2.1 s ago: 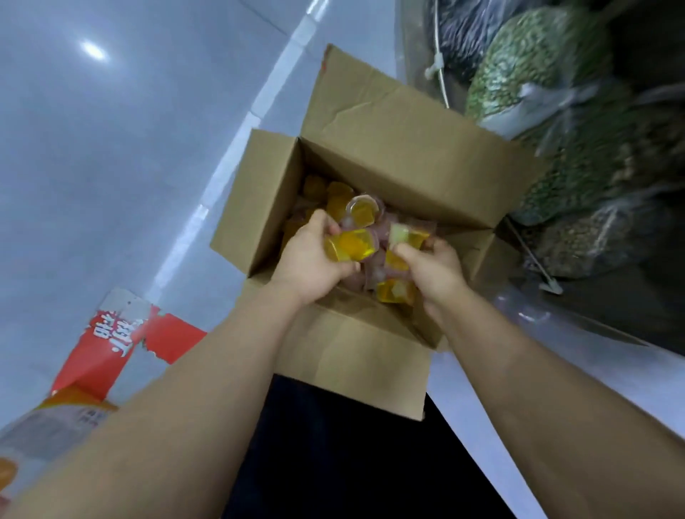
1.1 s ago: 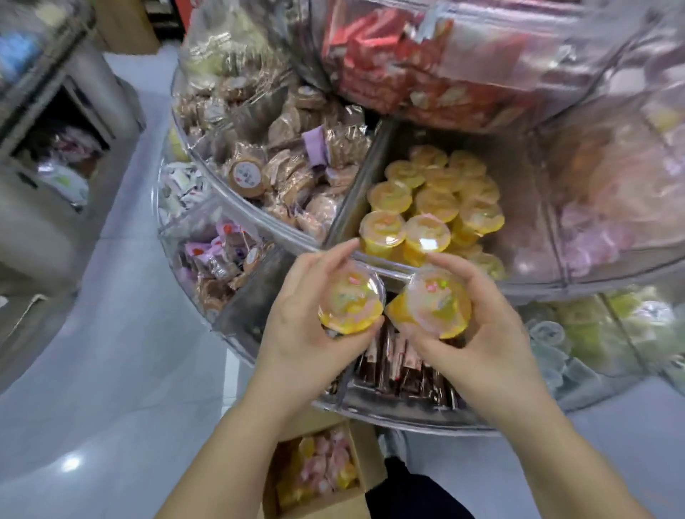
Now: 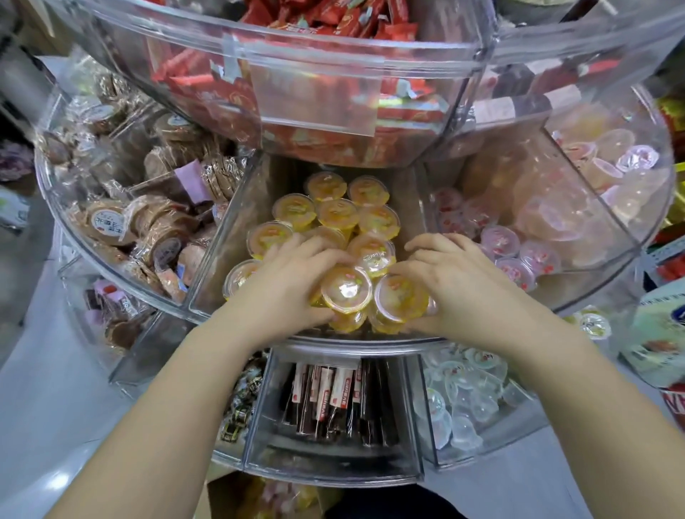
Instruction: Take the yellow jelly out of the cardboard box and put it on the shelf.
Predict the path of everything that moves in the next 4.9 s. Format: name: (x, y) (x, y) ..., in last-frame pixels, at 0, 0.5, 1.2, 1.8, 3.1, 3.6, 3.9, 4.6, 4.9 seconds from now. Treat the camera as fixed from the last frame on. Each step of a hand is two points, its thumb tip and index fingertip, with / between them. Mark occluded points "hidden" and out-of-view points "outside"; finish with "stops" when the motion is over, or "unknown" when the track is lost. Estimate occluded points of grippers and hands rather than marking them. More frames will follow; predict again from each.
yellow jelly cup: (401, 299) (396, 292) (390, 296) (386, 299) stops
yellow jelly cup: (264, 470) (264, 470) (264, 470) (264, 470) (264, 470) (264, 470) (264, 470) (268, 471) (261, 504)
left hand: (337, 316)/(353, 258) (274, 305)/(277, 261) (249, 299)/(273, 283) (263, 312)/(273, 260) (250, 264)/(266, 237) outside outside (255, 517)/(244, 501) outside/(221, 513)
right hand: (393, 325)/(383, 272) (392, 317)/(388, 260) (339, 319)/(314, 291) (296, 243)/(277, 215) (361, 250)/(334, 237) outside (282, 511)/(283, 508) (267, 477)/(270, 467) (262, 513)/(256, 511)

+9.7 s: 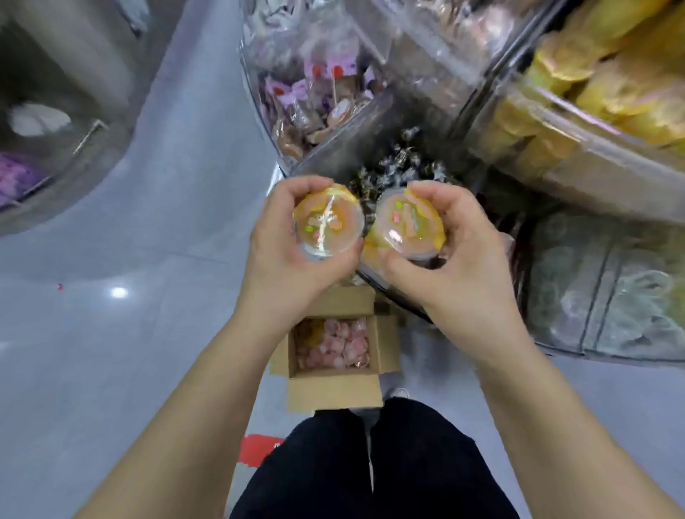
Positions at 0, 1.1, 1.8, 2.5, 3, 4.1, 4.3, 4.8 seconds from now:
yellow jelly cup: (327, 222) outside outside outside outside hidden hidden hidden
yellow jelly cup: (407, 227) outside outside outside stops
left hand: (362, 242)/(335, 188) outside outside (629, 40)/outside (639, 37)/outside (312, 355)/(306, 348) (317, 345)/(310, 341) (313, 338)/(307, 339)
right hand: (377, 255)/(403, 191) outside outside outside outside (349, 355)/(350, 354) (330, 339)/(320, 332) (321, 333)/(313, 329)

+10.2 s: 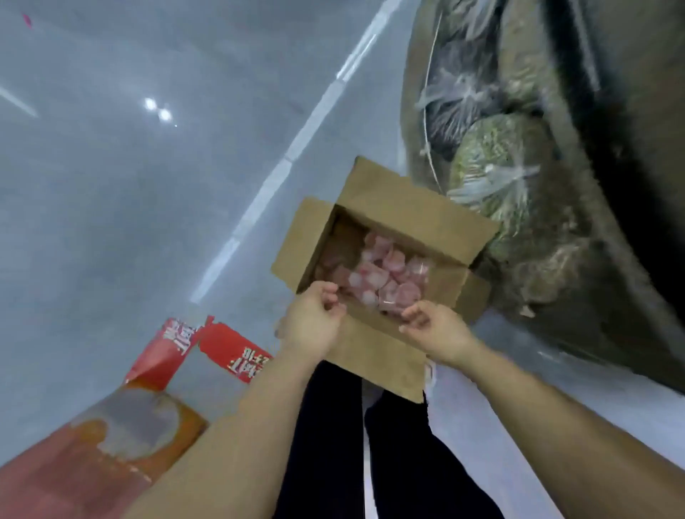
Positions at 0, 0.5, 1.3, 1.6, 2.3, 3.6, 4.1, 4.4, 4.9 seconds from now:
yellow jelly cup: hidden hidden (345, 272) (561, 286) hidden hidden hidden hidden hidden
pink jelly cup: hidden hidden (385, 279) outside hidden hidden hidden hidden hidden
left hand: (339, 306)/(336, 290) (348, 241)/(346, 221) (353, 289)/(347, 265) unknown
right hand: (400, 329)/(400, 326) (376, 250)/(370, 227) (375, 286)/(387, 262) outside/(654, 366) unknown

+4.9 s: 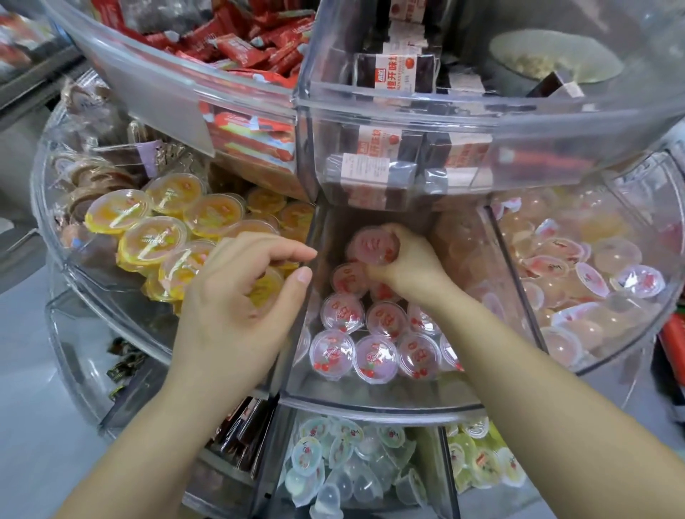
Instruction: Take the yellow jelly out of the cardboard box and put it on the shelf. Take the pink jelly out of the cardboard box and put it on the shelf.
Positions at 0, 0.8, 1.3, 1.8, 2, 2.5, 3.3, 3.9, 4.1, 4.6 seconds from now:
cardboard box: (201, 484) (201, 484) (201, 484) (201, 484) (201, 484) (196, 476) outside outside stops
pink jelly cup: (375, 247) (365, 234) stops
pink jelly cup: hidden hidden hidden hidden hidden (207, 485) (207, 485) (298, 518) (299, 515) outside
left hand: (304, 269)/(314, 256) (266, 272)/(276, 257) (96, 308)/(83, 285) outside (71, 512)/(77, 496) (118, 511)/(120, 496) outside outside outside outside
right hand: (357, 269)/(369, 236) (351, 254)/(375, 238) (180, 326)/(192, 306) outside/(61, 505) (180, 501)/(193, 488) (234, 483)/(236, 478) (308, 514)/(310, 504) outside/(276, 517) outside/(280, 515) outside

